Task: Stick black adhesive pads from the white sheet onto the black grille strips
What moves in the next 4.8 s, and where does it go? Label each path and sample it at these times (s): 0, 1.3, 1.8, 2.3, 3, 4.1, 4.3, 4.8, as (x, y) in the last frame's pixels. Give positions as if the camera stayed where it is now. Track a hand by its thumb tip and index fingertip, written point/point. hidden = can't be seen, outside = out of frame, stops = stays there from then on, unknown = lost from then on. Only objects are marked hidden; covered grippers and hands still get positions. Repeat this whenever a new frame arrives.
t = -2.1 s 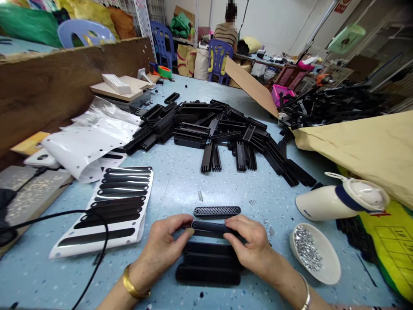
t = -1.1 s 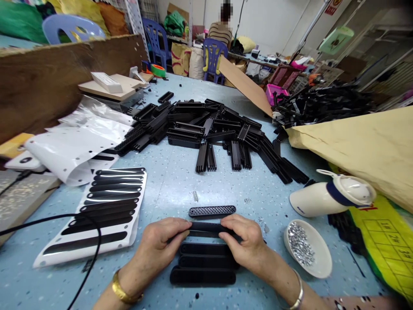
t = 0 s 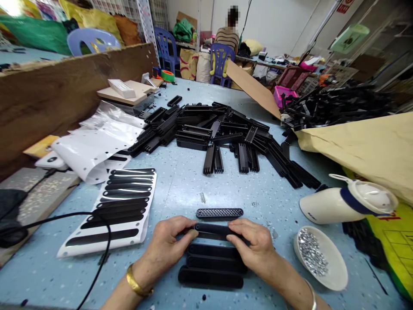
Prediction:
black adhesive pad: (214, 228) (214, 235) (212, 237) (210, 241) (215, 227) stops
black grille strip: (214, 232) (213, 238) (211, 241) (209, 245) (215, 231) stops
left hand: (196, 230)/(200, 226) (195, 228)/(199, 235) (94, 232)/(118, 207) (202, 233)/(199, 236) (202, 223)/(204, 229) (201, 222)/(204, 228) (200, 222)/(204, 227) (201, 221)/(206, 223)

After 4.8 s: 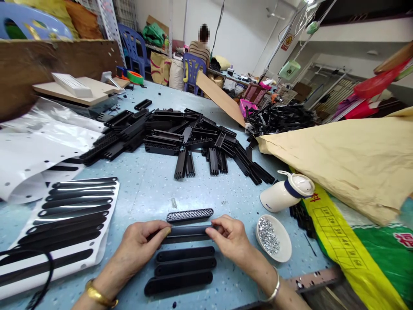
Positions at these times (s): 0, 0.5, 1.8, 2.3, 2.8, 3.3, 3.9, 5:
white sheet of black adhesive pads: (63, 234) (63, 234) (72, 301) (78, 304) (68, 268) (54, 259) stops
black adhesive pad: (188, 231) (187, 243) stops
black grille strip: (188, 235) (187, 245) (187, 245) (187, 245) (187, 245) (187, 245) (187, 245) (180, 246)
black adhesive pad: hidden hidden outside outside (153, 243) (157, 306) (214, 234) (198, 237)
left hand: (170, 228)/(177, 231) (158, 238)/(165, 237) outside outside outside (157, 298)/outside (161, 241)/(155, 232) (163, 236)/(164, 254)
right hand: (210, 227)/(210, 227) (216, 224)/(211, 232) outside outside (152, 227)/(155, 215) outside/(157, 300) (227, 245)/(221, 241) (206, 240)/(200, 237)

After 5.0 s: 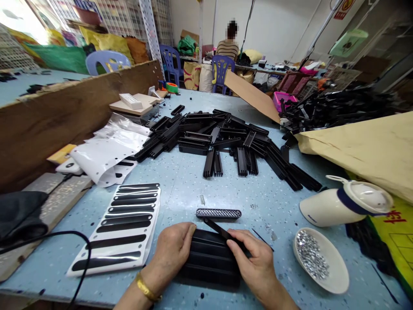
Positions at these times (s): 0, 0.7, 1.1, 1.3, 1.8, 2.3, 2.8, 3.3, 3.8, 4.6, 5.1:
black adhesive pad: (225, 233) (247, 204) (218, 215) (215, 214) (211, 213) (211, 213) (212, 213) (213, 213) (213, 213) (214, 213) (219, 213)
left hand: (194, 226)/(194, 242) (197, 219)/(196, 218) (199, 217)/(203, 209) (197, 215)/(202, 210) (197, 214)/(202, 212) (197, 215)/(201, 212) (200, 212)/(202, 212) (201, 208)/(201, 210) (201, 208)/(201, 210) (203, 207)/(201, 211) (201, 207)/(201, 207)
right hand: (233, 239)/(227, 235) (254, 209)/(248, 205) (232, 218)/(225, 214) (230, 217)/(223, 212) (225, 216)/(220, 215) (226, 217)/(221, 217) (225, 217)/(220, 217) (223, 217)/(219, 212) (224, 219)/(219, 214) (225, 217)/(221, 212) (247, 199)/(240, 197)

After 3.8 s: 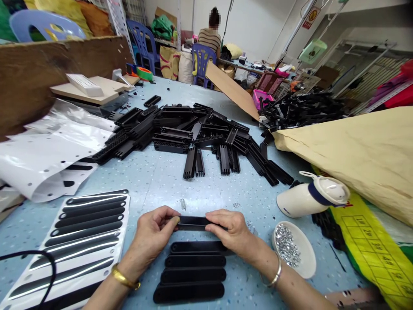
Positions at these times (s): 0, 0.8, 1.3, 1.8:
black grille strip: (195, 226) (196, 226) (201, 226) (205, 225)
black adhesive pad: (195, 221) (196, 221) (201, 221) (205, 221)
left hand: (181, 218)/(181, 220) (183, 217)/(181, 221) (180, 217)/(180, 216) (202, 214)/(193, 225)
right hand: (207, 226)/(201, 221) (208, 224)/(203, 219) (230, 203)/(223, 200) (216, 217)/(217, 228)

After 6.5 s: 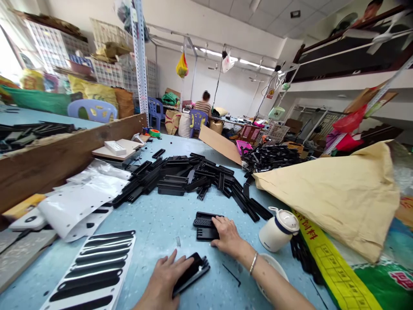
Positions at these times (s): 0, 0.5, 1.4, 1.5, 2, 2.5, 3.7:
black grille strip: (194, 276) (195, 278) (188, 286) (188, 285) (187, 304) (182, 276) (186, 290)
left hand: (167, 301)/(191, 259) (174, 284)/(184, 254) (161, 295)/(162, 281) (164, 293)/(161, 276) outside/(163, 307) (159, 286)/(162, 266) (191, 246)/(195, 235)
right hand: (214, 243)/(212, 222) (239, 265)/(229, 262) (208, 288)/(206, 259) (205, 288)/(205, 259) outside/(205, 289) (202, 277)/(204, 253) (215, 250)/(220, 253)

